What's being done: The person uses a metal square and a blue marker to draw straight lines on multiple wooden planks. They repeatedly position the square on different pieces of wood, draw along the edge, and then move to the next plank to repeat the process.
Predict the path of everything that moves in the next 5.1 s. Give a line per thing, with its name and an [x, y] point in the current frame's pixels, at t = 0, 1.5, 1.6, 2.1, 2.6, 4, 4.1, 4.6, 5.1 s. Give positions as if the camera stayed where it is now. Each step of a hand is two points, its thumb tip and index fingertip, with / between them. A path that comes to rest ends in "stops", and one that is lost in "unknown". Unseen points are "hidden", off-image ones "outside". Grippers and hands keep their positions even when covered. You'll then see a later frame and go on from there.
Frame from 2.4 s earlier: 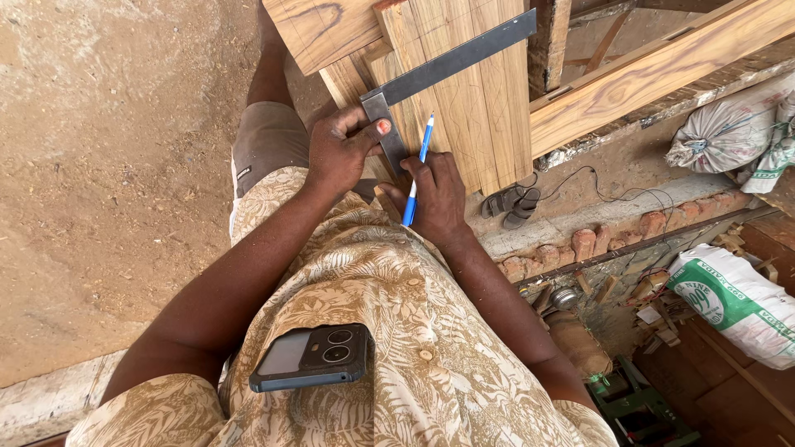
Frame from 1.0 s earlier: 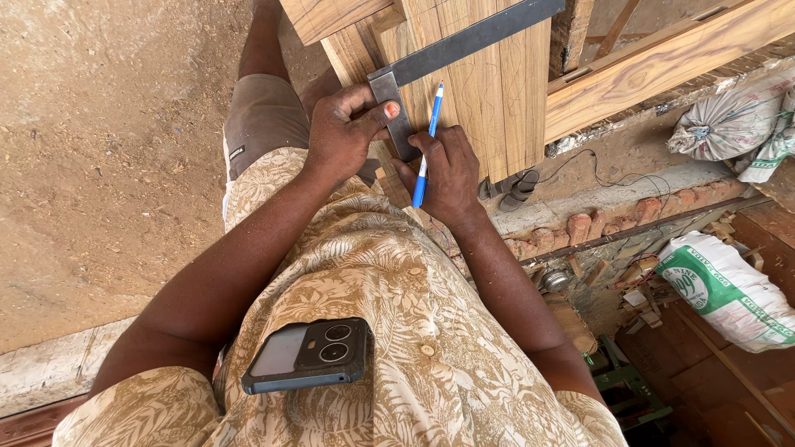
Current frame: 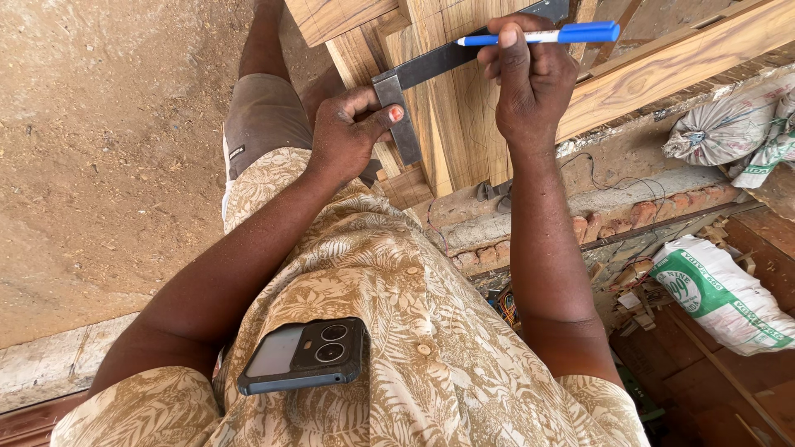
metal try square: [435, 62] [432, 61] [434, 61] [433, 64] [437, 63] [523, 215] [537, 246] [541, 314] [530, 244]
blue and white marker: [540, 36] [544, 9] [548, 8] [512, 83] [516, 81] [582, 266] [571, 277] [547, 320] [508, 320]
left hand: [399, 111]/[398, 110] [394, 111]/[391, 106] [395, 111]/[393, 108] [394, 113]/[394, 110] [397, 112]/[395, 113] [469, 225]/[465, 214] [493, 254]/[492, 235] [551, 328]/[550, 300] [491, 257]/[517, 246]
right hand: [513, 30]/[497, 24] [512, 7]/[504, 10] [516, 8]/[510, 8] [483, 51]/[487, 47] [490, 47]/[490, 42] [547, 260]/[590, 247] [548, 261]/[585, 254] [543, 295]/[559, 304] [510, 297]/[522, 303]

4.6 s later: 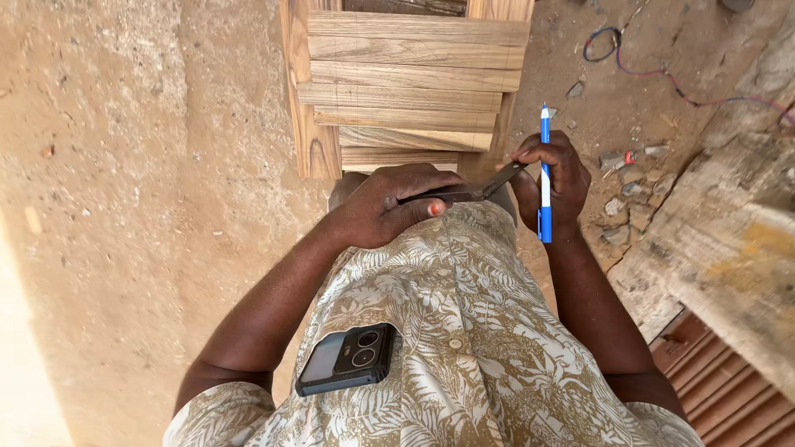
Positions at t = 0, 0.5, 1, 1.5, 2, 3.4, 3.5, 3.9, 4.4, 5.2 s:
metal try square: [478, 191] [474, 128] [457, 117] [460, 114] [459, 115] [463, 113] stops
blue and white marker: [545, 174] [563, 199] [545, 200] [544, 198] [540, 197] [535, 193] [534, 191] [529, 188] [529, 186] [538, 185]
left hand: [444, 209]/[460, 177] [437, 184]/[445, 153] [428, 178]/[434, 154] [435, 171]/[437, 142] [434, 171]/[437, 140] [425, 165]/[440, 144] [425, 166]/[440, 144] [427, 166]/[443, 144] [432, 168]/[443, 145] [437, 170]/[444, 146]
right hand: [505, 160]/[525, 151] [530, 180]/[556, 169] [520, 185]/[535, 174] [519, 183]/[532, 172] [514, 180]/[525, 169] [517, 176]/[522, 162] [515, 173]/[521, 161] [512, 170]/[518, 158] [514, 166]/[519, 154] [518, 163]/[518, 154]

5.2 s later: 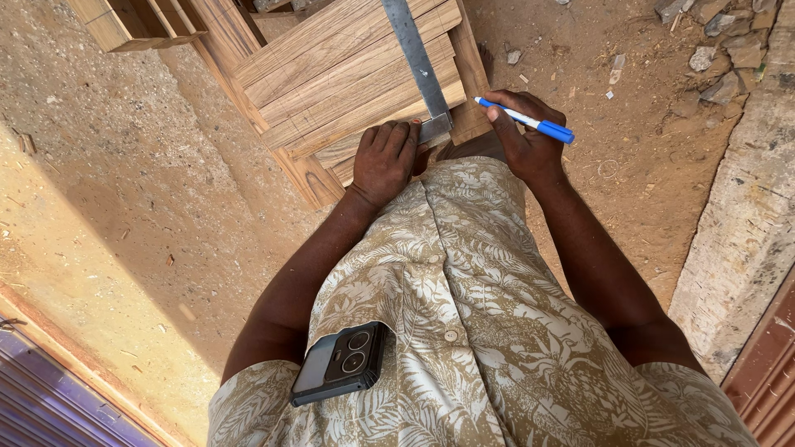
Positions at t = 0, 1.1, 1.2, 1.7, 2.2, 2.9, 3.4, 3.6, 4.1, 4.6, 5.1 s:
blue and white marker: [524, 119] [492, 85] [496, 87] [495, 86] [488, 79] [464, 76] [455, 88] [456, 87] [455, 92] [456, 96] [463, 108]
right hand: [489, 108]/[489, 94] [463, 72]/[464, 59] [467, 73]/[466, 60] [466, 75]/[465, 62] [459, 69]/[457, 56] [447, 65]/[439, 45] [442, 78]/[435, 52] [442, 77]/[435, 52] [443, 81]/[436, 58] [443, 84]/[436, 61] [451, 97]/[443, 76]

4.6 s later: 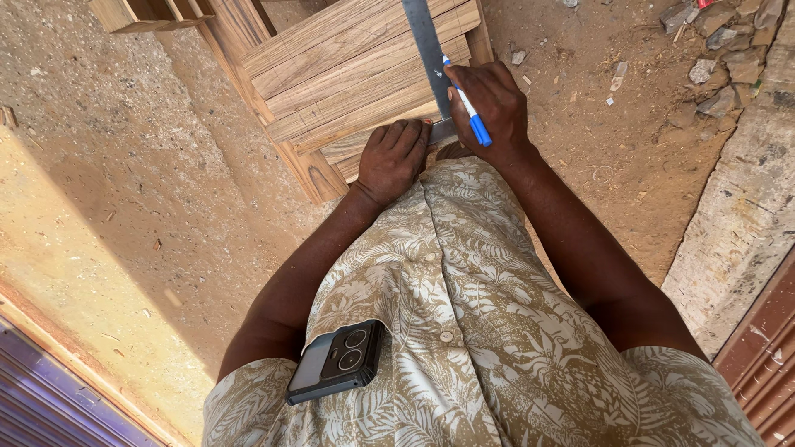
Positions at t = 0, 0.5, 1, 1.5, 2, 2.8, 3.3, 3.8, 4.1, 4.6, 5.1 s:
metal try square: [437, 79] [438, 79] [439, 78] [439, 77] [434, 78] [432, 79] [431, 78] [437, 74] [460, 66] stops
blue and white marker: [467, 102] [473, 114] [481, 97] [493, 108] [495, 97] [488, 87] [489, 92] [563, 102] [560, 106] [566, 105] [557, 101]
left hand: [426, 147]/[428, 119] [427, 147]/[428, 119] [426, 147]/[428, 121] [428, 146]/[428, 120] [429, 146]/[422, 121] [424, 148]/[420, 123] [425, 147]/[420, 122] [432, 144]/[428, 119] [446, 137]/[446, 111] [455, 135]/[451, 108] [452, 135]/[452, 107]
right hand: [454, 88]/[450, 65] [462, 102]/[456, 81] [463, 86]/[460, 65] [475, 96]/[470, 76] [468, 78]/[471, 69] [465, 68]/[467, 59] [465, 77]/[465, 70] [527, 84]/[531, 81] [529, 88]/[530, 84] [533, 84]/[536, 80] [523, 83]/[528, 78]

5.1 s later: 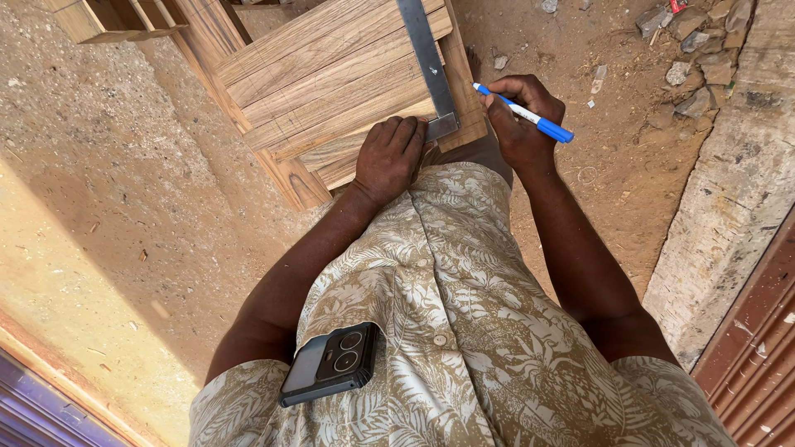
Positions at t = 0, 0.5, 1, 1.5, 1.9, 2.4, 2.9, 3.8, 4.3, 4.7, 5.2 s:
metal try square: [434, 75] [434, 74] [434, 75] [435, 74] [434, 74] [434, 76] [434, 75] [413, 82] [268, 80] [215, 93] [174, 172]
blue and white marker: [523, 112] [485, 76] [468, 87] [496, 86] [478, 84] [470, 84] [475, 81] [521, 123] [508, 123] [499, 122] [486, 60]
left hand: [425, 145]/[423, 118] [428, 145]/[422, 119] [424, 145]/[424, 120] [423, 144]/[424, 119] [422, 145]/[423, 119] [426, 145]/[423, 119] [425, 146]/[424, 119] [405, 161]/[395, 131] [240, 150]/[260, 134] [218, 151]/[228, 146] [216, 137]/[226, 148]
right hand: [490, 94]/[494, 90] [460, 63]/[457, 46] [453, 73]/[449, 52] [473, 68]/[474, 53] [458, 69]/[458, 50] [450, 69]/[449, 49] [455, 68]/[454, 50] [497, 110]/[495, 94] [481, 109]/[482, 95] [472, 105]/[470, 104] [461, 67]/[455, 57]

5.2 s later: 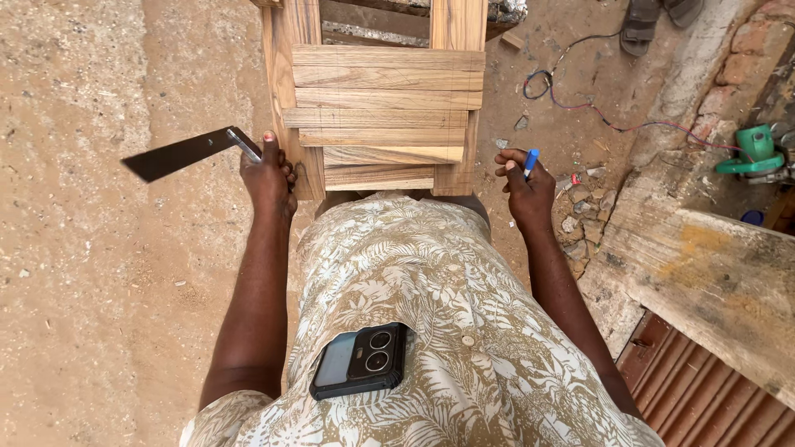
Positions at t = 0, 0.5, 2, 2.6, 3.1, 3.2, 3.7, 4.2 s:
metal try square: [205, 145] [223, 137] [471, 133] [325, 175] [303, 188] [313, 182] [310, 205] [315, 210]
blue and white marker: [529, 165] [491, 128] [504, 190] [521, 139] [532, 134] [525, 134] [578, 140] [574, 139]
short light wooden plank: [375, 119] [369, 122] [426, 155] [411, 172] [411, 168] [409, 173] [437, 167] [435, 166]
left hand: [270, 132]/[268, 146] [273, 123]/[277, 133] [445, 138]/[449, 96] [309, 177]/[294, 190] [303, 201]/[300, 203] [310, 204]/[304, 203] [328, 213]/[310, 195] [325, 216]/[309, 203]
right hand: [510, 163]/[504, 155] [476, 130]/[470, 128] [477, 201]/[489, 173] [497, 131]/[509, 138] [497, 134]/[505, 140] [494, 135]/[504, 139] [549, 137]/[555, 135] [546, 139]/[549, 132]

